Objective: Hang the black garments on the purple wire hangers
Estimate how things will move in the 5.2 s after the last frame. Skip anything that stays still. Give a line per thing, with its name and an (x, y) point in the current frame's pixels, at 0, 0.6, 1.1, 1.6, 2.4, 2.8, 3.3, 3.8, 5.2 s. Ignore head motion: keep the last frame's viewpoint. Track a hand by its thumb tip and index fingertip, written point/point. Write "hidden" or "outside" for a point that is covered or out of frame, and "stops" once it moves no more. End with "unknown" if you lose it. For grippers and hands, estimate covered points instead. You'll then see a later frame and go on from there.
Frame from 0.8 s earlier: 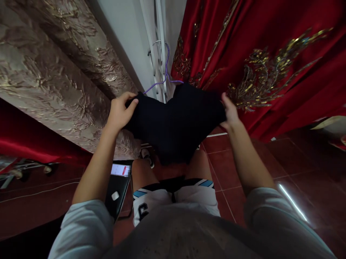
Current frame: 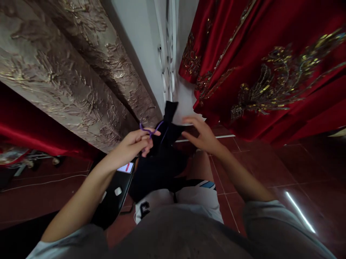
black garment: (159, 158) (167, 118) (178, 119) (174, 121) (174, 121) (180, 122) (168, 147) (168, 135) (175, 123)
purple wire hanger: (154, 132) (160, 63) (167, 82) stops
left hand: (152, 138)/(156, 140) (150, 130)/(155, 118) (168, 138)/(169, 134) (170, 147)/(169, 145) (161, 100)/(160, 100) (142, 126)/(143, 129) (163, 139)/(166, 136) (129, 127)/(128, 131) (141, 94)/(136, 102)
right hand: (181, 136)/(179, 128) (212, 73)/(210, 85) (192, 135)/(195, 141) (172, 145)/(171, 151) (174, 114)/(175, 122) (179, 137)/(176, 140) (166, 131)/(163, 130) (190, 111)/(197, 118) unknown

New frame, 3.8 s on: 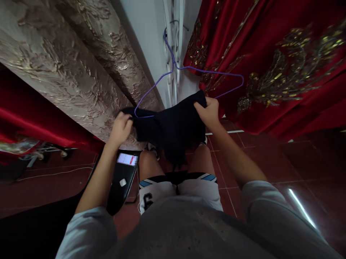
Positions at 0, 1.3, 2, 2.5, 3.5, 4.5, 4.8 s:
black garment: (172, 128) (180, 116) (165, 158) (163, 138) (177, 114) (176, 116) (182, 117)
purple wire hanger: (177, 78) (177, 78) (166, 120) (177, 100) (185, 71) stops
left hand: (133, 120)/(133, 124) (145, 85)/(141, 94) (185, 112)/(187, 111) (178, 118)/(181, 106) (158, 138)/(153, 133) (184, 137)/(185, 134) (182, 95)/(182, 94)

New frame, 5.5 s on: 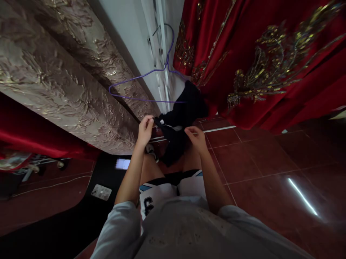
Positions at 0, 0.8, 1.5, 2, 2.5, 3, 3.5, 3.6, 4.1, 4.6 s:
black garment: (180, 122) (169, 141) (184, 118) (177, 117) (167, 130) (159, 133) (174, 126) (176, 124) (172, 116) (170, 115)
purple wire hanger: (164, 78) (164, 78) (164, 78) (164, 78) (152, 93) (131, 100) (159, 78) stops
left hand: (156, 121)/(156, 122) (138, 139)/(137, 142) (142, 89)/(144, 87) (144, 84)/(144, 93) (155, 91)/(170, 91) (126, 98)/(125, 95) (161, 128)/(164, 127) (163, 131)/(166, 129) (163, 136)/(160, 134) (165, 138)/(162, 136)
right hand: (185, 130)/(186, 130) (179, 109)/(179, 109) (227, 90)/(228, 90) (221, 78)/(209, 91) (189, 141)/(188, 141) (187, 94)/(186, 102) (230, 93)/(227, 94) (217, 112)/(218, 112) (167, 140)/(170, 151) (169, 142)/(172, 147)

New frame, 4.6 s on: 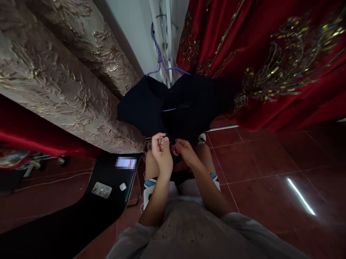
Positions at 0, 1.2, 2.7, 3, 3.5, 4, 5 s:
black garment: (173, 114) (180, 113) (171, 138) (172, 131) (178, 117) (177, 116) (164, 126)
purple wire hanger: (162, 74) (162, 74) (162, 74) (162, 74) (162, 74) (162, 74) (187, 79)
left hand: (167, 138)/(164, 136) (178, 104)/(178, 102) (137, 126)/(137, 123) (129, 101)/(130, 97) (132, 86)/(130, 82) (137, 87)/(139, 88) (129, 113)/(145, 112)
right hand: (172, 142)/(174, 147) (179, 102)/(179, 111) (183, 105)/(187, 111) (189, 106)/(197, 113) unknown

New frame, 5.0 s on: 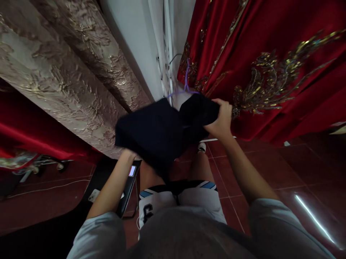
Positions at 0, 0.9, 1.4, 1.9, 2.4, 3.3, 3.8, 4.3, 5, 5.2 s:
black garment: (165, 133) (171, 124) (172, 123) (173, 121) (174, 122) (177, 117) (180, 120) (184, 149) (167, 145) (167, 136)
purple wire hanger: (185, 94) (172, 84) (173, 87) stops
left hand: (134, 121)/(148, 120) (153, 130)/(149, 126) (157, 141)/(152, 138) (173, 148)/(172, 150) (173, 129)/(174, 124) (131, 117)/(134, 116) (175, 133)/(177, 132) (180, 142)/(190, 142) (136, 137)/(134, 140) (141, 112)/(141, 112)
right hand: (200, 119)/(211, 101) (198, 112)/(206, 86) (177, 144)/(178, 148) (172, 146)/(173, 151) (177, 104)/(178, 111) (172, 132)/(175, 137) (170, 135)/(168, 128) (183, 149)/(179, 148) (183, 114)/(187, 120) (187, 117)/(193, 124)

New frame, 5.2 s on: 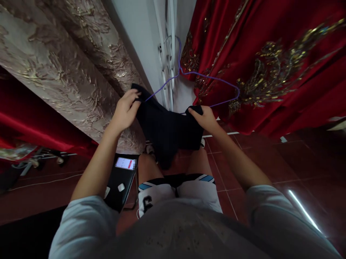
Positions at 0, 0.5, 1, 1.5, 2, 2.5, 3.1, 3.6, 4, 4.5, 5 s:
black garment: (168, 129) (185, 122) (178, 120) (171, 131) (162, 135) (177, 121) (174, 114) (172, 118) (171, 115) (171, 115) (174, 120)
purple wire hanger: (182, 82) (182, 82) (182, 82) (156, 98) (139, 104) (167, 78) (164, 81) stops
left hand: (142, 104)/(142, 105) (151, 91)/(148, 90) (143, 91)/(141, 96) (159, 96)/(168, 96) (131, 106)/(125, 94) (160, 126)/(164, 118) (176, 138)/(178, 132) (173, 147)/(164, 136) (176, 148)/(178, 151) (175, 134)/(173, 139) (169, 103)/(171, 98)
right hand: (188, 110)/(193, 118) (222, 102)/(223, 101) (222, 82)/(213, 97) (185, 154)/(179, 146) (196, 98)/(195, 104) (231, 87)/(225, 91) (182, 139)/(181, 143) (176, 144)/(176, 149) (175, 108)/(175, 115) (169, 112)/(170, 119) (174, 96)/(179, 106)

